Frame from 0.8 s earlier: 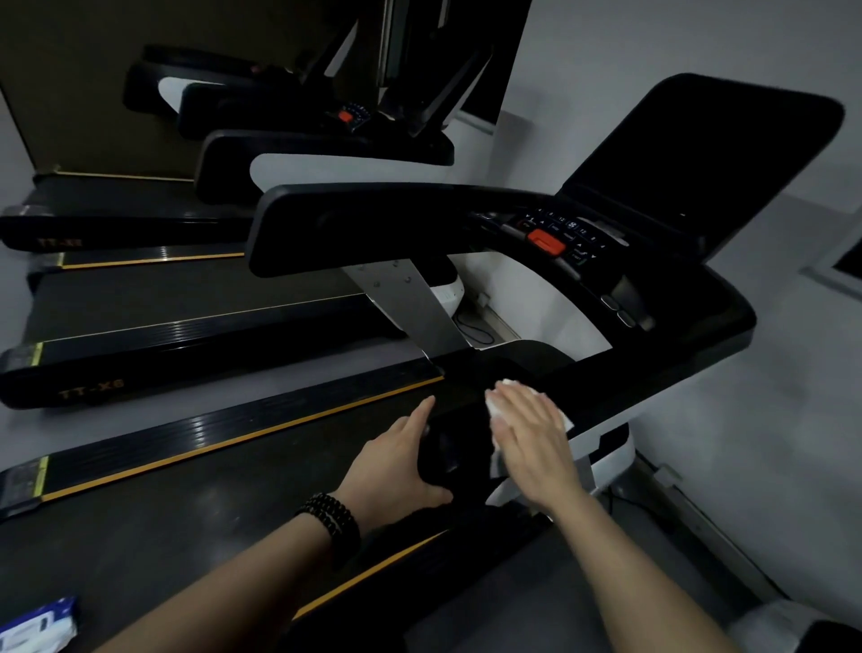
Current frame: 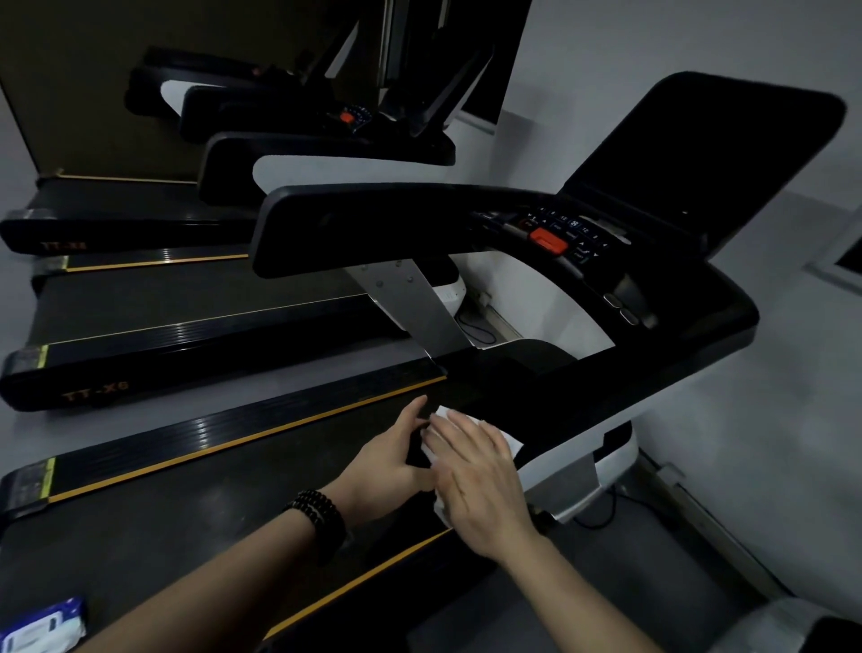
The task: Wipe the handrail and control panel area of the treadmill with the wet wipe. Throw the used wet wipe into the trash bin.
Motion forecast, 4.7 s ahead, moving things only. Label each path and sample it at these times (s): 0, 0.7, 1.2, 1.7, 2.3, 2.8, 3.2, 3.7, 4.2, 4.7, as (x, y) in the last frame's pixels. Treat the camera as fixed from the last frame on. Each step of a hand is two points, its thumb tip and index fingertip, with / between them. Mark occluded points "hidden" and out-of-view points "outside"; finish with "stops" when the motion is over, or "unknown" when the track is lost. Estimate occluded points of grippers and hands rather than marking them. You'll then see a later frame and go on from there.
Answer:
white wet wipe: (471, 444) (527, 422) (443, 408) (386, 219) outside outside hidden hidden outside outside
left hand: (438, 480)/(427, 393) (469, 457)/(442, 389) (442, 443)/(414, 376) (323, 227)/(286, 185) outside unknown
right hand: (438, 456)/(420, 433) (497, 408)/(479, 394) (443, 398)/(428, 419) (404, 187)/(410, 234) outside/(3, 178) outside unknown

